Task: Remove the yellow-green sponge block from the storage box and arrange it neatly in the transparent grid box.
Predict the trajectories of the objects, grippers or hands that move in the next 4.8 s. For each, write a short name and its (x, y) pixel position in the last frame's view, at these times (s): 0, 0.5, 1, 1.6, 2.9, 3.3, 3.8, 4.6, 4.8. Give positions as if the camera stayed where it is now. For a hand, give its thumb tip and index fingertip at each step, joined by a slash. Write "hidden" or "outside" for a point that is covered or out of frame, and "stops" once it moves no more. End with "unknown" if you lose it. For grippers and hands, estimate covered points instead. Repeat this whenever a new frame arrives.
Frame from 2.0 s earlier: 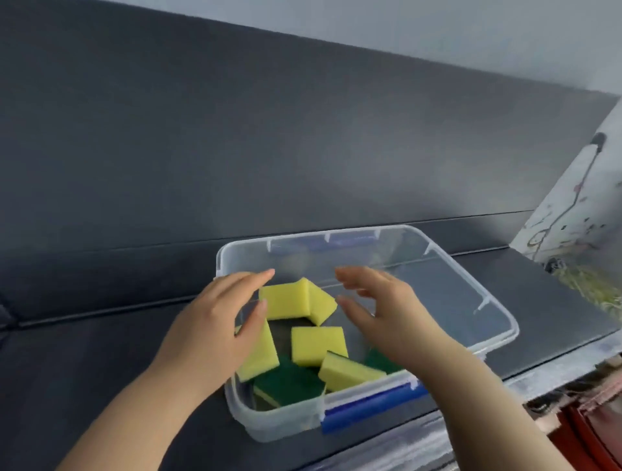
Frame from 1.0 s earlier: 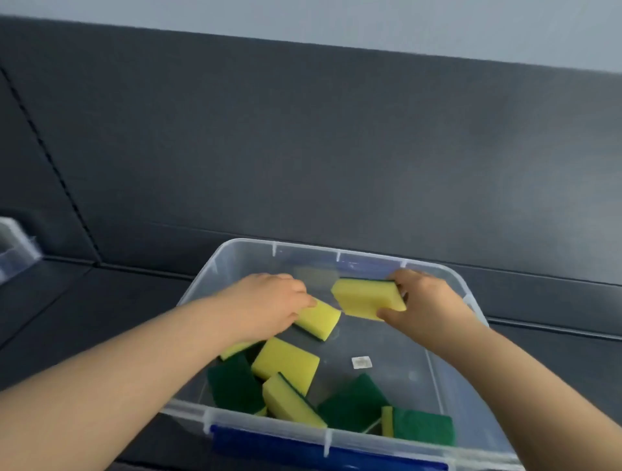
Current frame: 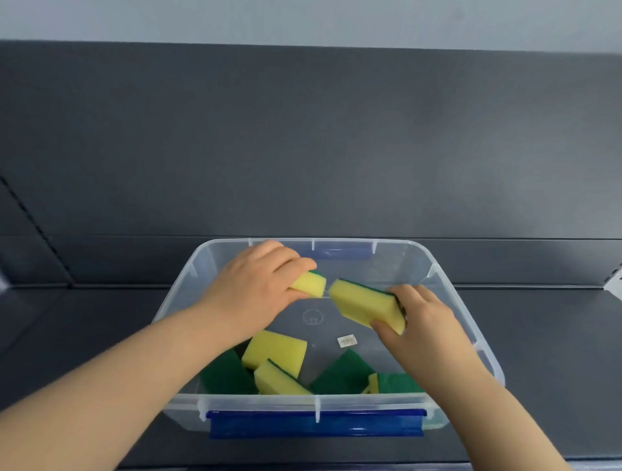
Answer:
yellow-green sponge: (366, 305) (338, 305) (22, 375) outside outside outside outside outside outside
yellow-green sponge: (306, 284) (254, 308) outside hidden outside outside outside outside outside
left hand: (310, 294)/(307, 270) (254, 331)/(255, 287) outside unknown
right hand: (371, 311)/(380, 286) (345, 327)/(352, 298) (62, 405)/(29, 363) outside outside outside outside outside outside

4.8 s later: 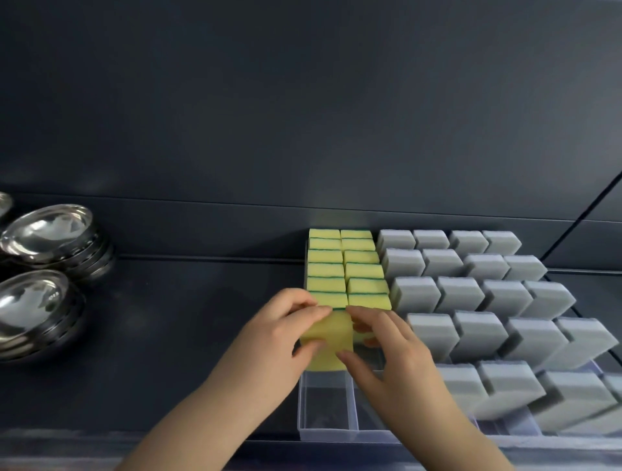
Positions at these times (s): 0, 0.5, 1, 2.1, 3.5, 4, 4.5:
yellow-green sponge: (328, 339) (330, 329) (325, 354) hidden hidden hidden hidden
left hand: (319, 350)/(332, 310) (316, 343)/(323, 312) (313, 357)/(322, 340) (430, 373)/(424, 325) outside outside outside
right hand: (335, 354)/(340, 308) (341, 336)/(343, 307) (355, 376)/(345, 352) (508, 383)/(504, 323) outside outside outside

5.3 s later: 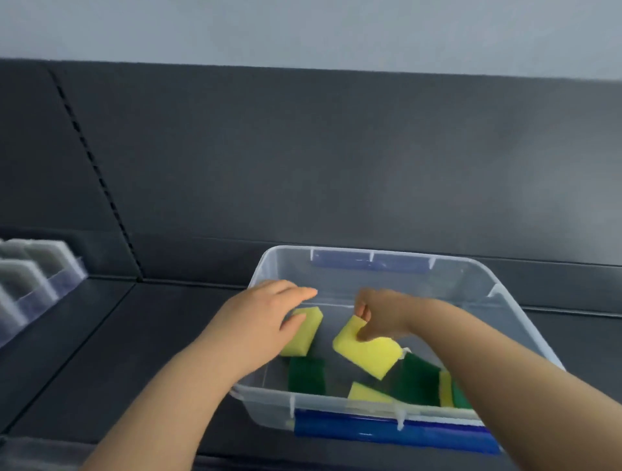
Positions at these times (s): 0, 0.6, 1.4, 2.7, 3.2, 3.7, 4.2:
yellow-green sponge: (367, 348) (391, 330) (448, 323) hidden outside outside outside
yellow-green sponge: (302, 332) (299, 334) (344, 330) hidden outside outside outside
left hand: (307, 306)/(321, 282) (295, 340)/(316, 311) (343, 347)/(353, 313) unknown
right hand: (357, 337)/(356, 312) (398, 330)/(409, 307) (425, 340)/(445, 322) unknown

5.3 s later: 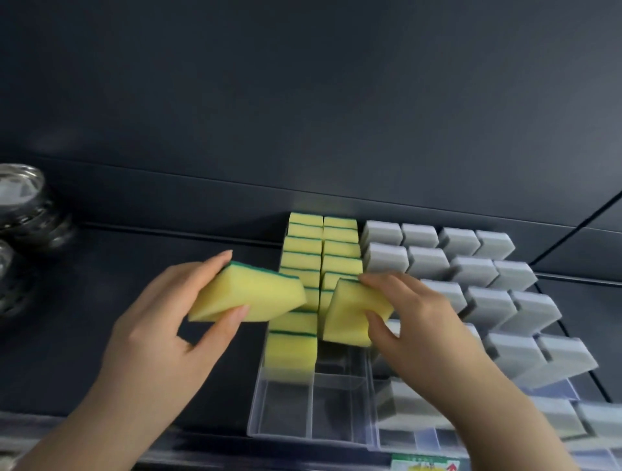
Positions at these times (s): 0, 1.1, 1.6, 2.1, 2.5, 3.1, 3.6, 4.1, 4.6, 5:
yellow-green sponge: (357, 312) (342, 338) (344, 333) (347, 327) (347, 327) (347, 327) (347, 327) (347, 327) (347, 327) hidden
yellow-green sponge: (248, 294) (264, 309) (352, 340) (350, 351) (346, 361) (357, 366) (345, 364) (345, 364) (345, 364) hidden
left hand: (242, 308)/(233, 253) (268, 327)/(260, 265) (376, 345)/(391, 286) (354, 347)/(365, 299) (318, 376)/(321, 368) (354, 364)/(360, 360) (286, 321)/(297, 305) (282, 320)/(293, 302) (284, 314)/(296, 295) (396, 399)/(414, 349)
right hand: (366, 313)/(353, 273) (348, 325)/(344, 285) (393, 365)/(389, 308) (371, 357)/(368, 336) (364, 346)/(362, 328) (375, 332)/(370, 322) (332, 291)/(336, 281) (324, 284)/(337, 266) (343, 285)/(343, 256) (473, 424)/(479, 354)

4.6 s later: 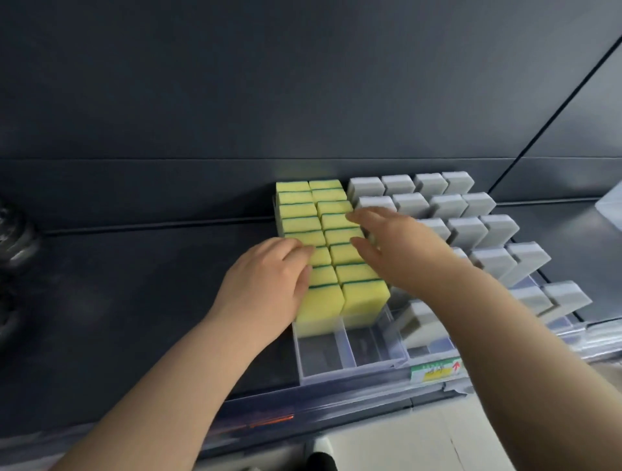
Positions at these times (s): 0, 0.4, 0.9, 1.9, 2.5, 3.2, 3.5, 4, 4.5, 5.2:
left hand: (307, 268)/(310, 250) (432, 302)/(435, 263) outside outside outside outside outside outside outside outside
right hand: (352, 233)/(345, 208) (494, 303)/(487, 254) outside outside outside outside outside outside outside outside

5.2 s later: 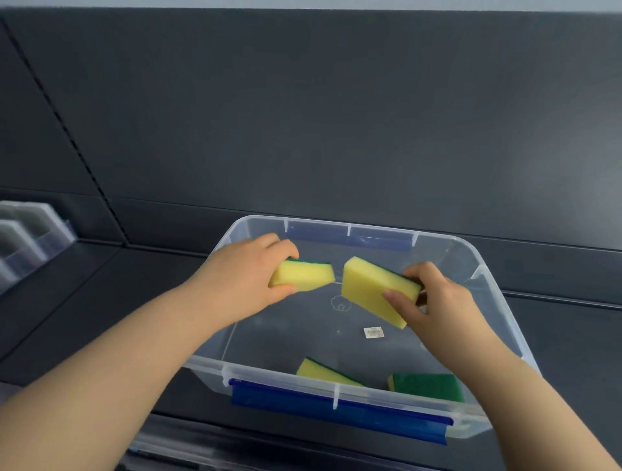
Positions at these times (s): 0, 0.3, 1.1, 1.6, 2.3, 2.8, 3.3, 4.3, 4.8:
yellow-green sponge: (379, 290) (329, 265) outside outside outside outside outside outside outside
yellow-green sponge: (302, 275) (245, 266) outside outside outside outside outside outside outside
left hand: (301, 282)/(299, 255) (240, 287)/(230, 254) outside outside outside outside outside outside outside
right hand: (382, 289)/(399, 276) (332, 283)/(353, 245) outside outside outside outside outside outside outside

